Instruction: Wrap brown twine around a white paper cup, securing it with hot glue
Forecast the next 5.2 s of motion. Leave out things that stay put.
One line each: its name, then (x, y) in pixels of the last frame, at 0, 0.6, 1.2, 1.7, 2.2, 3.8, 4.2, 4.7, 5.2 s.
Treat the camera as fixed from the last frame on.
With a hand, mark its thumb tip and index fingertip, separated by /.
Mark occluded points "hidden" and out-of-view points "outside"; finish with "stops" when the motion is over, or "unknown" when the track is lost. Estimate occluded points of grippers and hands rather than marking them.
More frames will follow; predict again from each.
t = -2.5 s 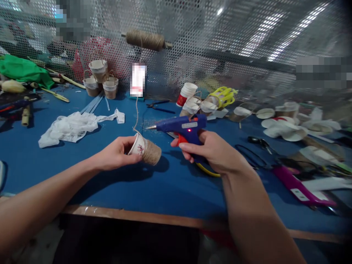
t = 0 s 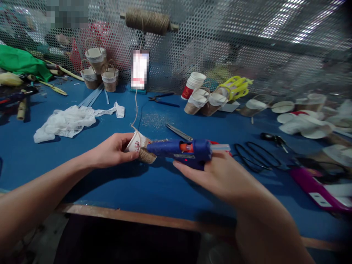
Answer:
blue hot glue gun: (186, 151) (190, 148) (192, 145) (192, 144) (193, 142) (194, 144) (193, 149) (193, 149) (187, 158)
left hand: (144, 155)/(149, 148) (141, 156)/(146, 149) (139, 156)/(140, 148) (138, 158)/(139, 149) (137, 158)/(139, 149) (137, 158)/(140, 150) (138, 158)/(138, 150) (138, 158)/(140, 149) (137, 158)/(141, 148)
right hand: (175, 159)/(181, 166) (179, 158)/(184, 165) (179, 157)/(188, 164) (178, 156)/(198, 168) (179, 154)/(202, 168) (181, 155)/(203, 169) (179, 159)/(196, 170) (179, 160)/(184, 165) (181, 164)/(180, 172)

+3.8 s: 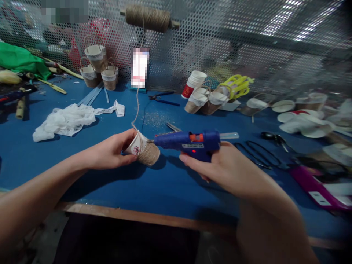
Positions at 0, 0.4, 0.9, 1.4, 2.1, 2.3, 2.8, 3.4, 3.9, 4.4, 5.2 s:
white paper cup wrapped in twine: (144, 149) (143, 149) (143, 149) (141, 147) (144, 149) (142, 148) (143, 149) (143, 148) (144, 148) (147, 155) (151, 159)
blue hot glue gun: (195, 143) (194, 148) (194, 149) (187, 157) (194, 148) (191, 153) (189, 141) (193, 113) (180, 121) (183, 122) (189, 126)
brown twine strand: (137, 113) (137, 113) (137, 113) (137, 113) (137, 113) (137, 113) (137, 113) (137, 113) (137, 113) (153, 109) (164, 113)
left hand: (138, 157)/(140, 149) (138, 158)/(139, 149) (138, 157)/(140, 148) (138, 157)/(142, 147) (137, 157)/(139, 149) (137, 157)/(140, 147) (139, 157)/(139, 148) (136, 155)/(139, 145) (137, 156)/(141, 147) (139, 162)/(141, 151) (143, 165)/(144, 153)
right hand: (182, 154)/(204, 169) (180, 158)/(197, 170) (179, 159)/(185, 165) (182, 164)/(181, 171) (181, 158)/(190, 165) (181, 162)/(184, 170) (178, 152)/(197, 164) (186, 122)/(191, 128) (179, 119)/(181, 123) (149, 120)/(149, 127) (160, 128)/(161, 137)

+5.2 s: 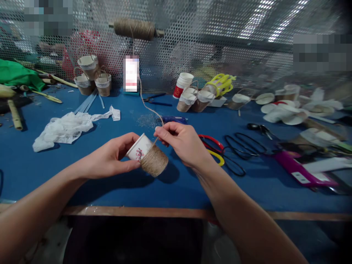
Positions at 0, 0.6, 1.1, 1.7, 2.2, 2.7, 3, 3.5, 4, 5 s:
white paper cup wrapped in twine: (149, 156) (149, 155) (149, 142) (143, 136) (148, 131) (143, 130) stops
blue hot glue gun: (176, 121) (176, 121) (176, 121) (176, 121) (176, 121) (176, 121) (176, 121) (183, 118) (187, 114) (186, 113)
brown twine strand: (157, 114) (150, 118) (150, 112) (156, 109) (160, 108) (152, 107) (139, 103) stops
left hand: (142, 163)/(142, 152) (141, 164)/(143, 153) (141, 152)/(139, 130) (159, 147)/(159, 132) (163, 137)/(164, 127) (156, 135)/(153, 128) (153, 135)/(149, 129) (154, 136)/(149, 128) (155, 140)/(149, 130) (152, 134)/(146, 128)
right hand: (154, 128)/(156, 136) (149, 133)/(155, 143) (154, 125)/(156, 136) (159, 123)/(157, 132) (162, 121)/(159, 129) (157, 123)/(156, 131) (168, 117)/(168, 119) (183, 125)/(185, 122) (187, 121)/(190, 117) unknown

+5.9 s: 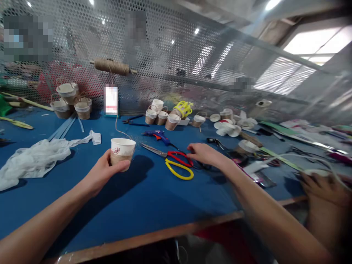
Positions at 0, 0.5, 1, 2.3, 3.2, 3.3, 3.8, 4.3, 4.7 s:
scissors with red and yellow handles: (170, 158) (170, 158) (165, 161) (153, 160) (154, 162) stops
left hand: (129, 160)/(125, 151) (130, 161)/(125, 151) (128, 155)/(126, 150) (130, 159)/(124, 155) (129, 158)/(122, 153) (129, 158)/(121, 153) (117, 142)/(126, 151) (122, 148)/(124, 152) (122, 147)/(123, 152)
right hand: (185, 154)/(185, 151) (183, 151)/(183, 146) (169, 168)/(166, 152) (146, 172)/(150, 158) (146, 172)/(149, 161) (146, 172)/(149, 160) (145, 171)/(149, 157) (144, 172)/(150, 158) (145, 170)/(151, 161)

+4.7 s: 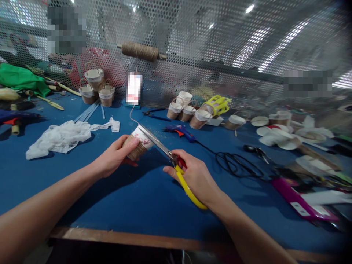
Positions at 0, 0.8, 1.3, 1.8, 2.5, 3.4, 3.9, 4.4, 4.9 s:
left hand: (140, 138)/(141, 143) (136, 134)/(144, 142) (139, 138)/(141, 142) (138, 139)/(140, 141) (137, 137)/(142, 141) (130, 132)/(145, 145) (135, 136)/(144, 144) stops

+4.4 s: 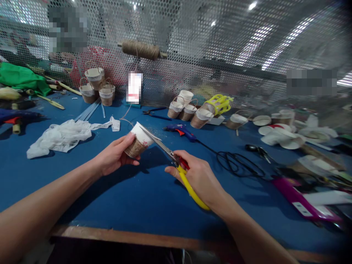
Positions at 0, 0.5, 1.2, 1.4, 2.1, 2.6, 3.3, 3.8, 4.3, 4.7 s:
left hand: (136, 135)/(144, 140) (133, 135)/(144, 141) (132, 133)/(144, 140) (129, 131)/(146, 145) (135, 138)/(144, 143) (130, 131)/(145, 144) (135, 138)/(144, 142) (130, 133)/(145, 145) (136, 140)/(144, 144) (136, 139)/(144, 142)

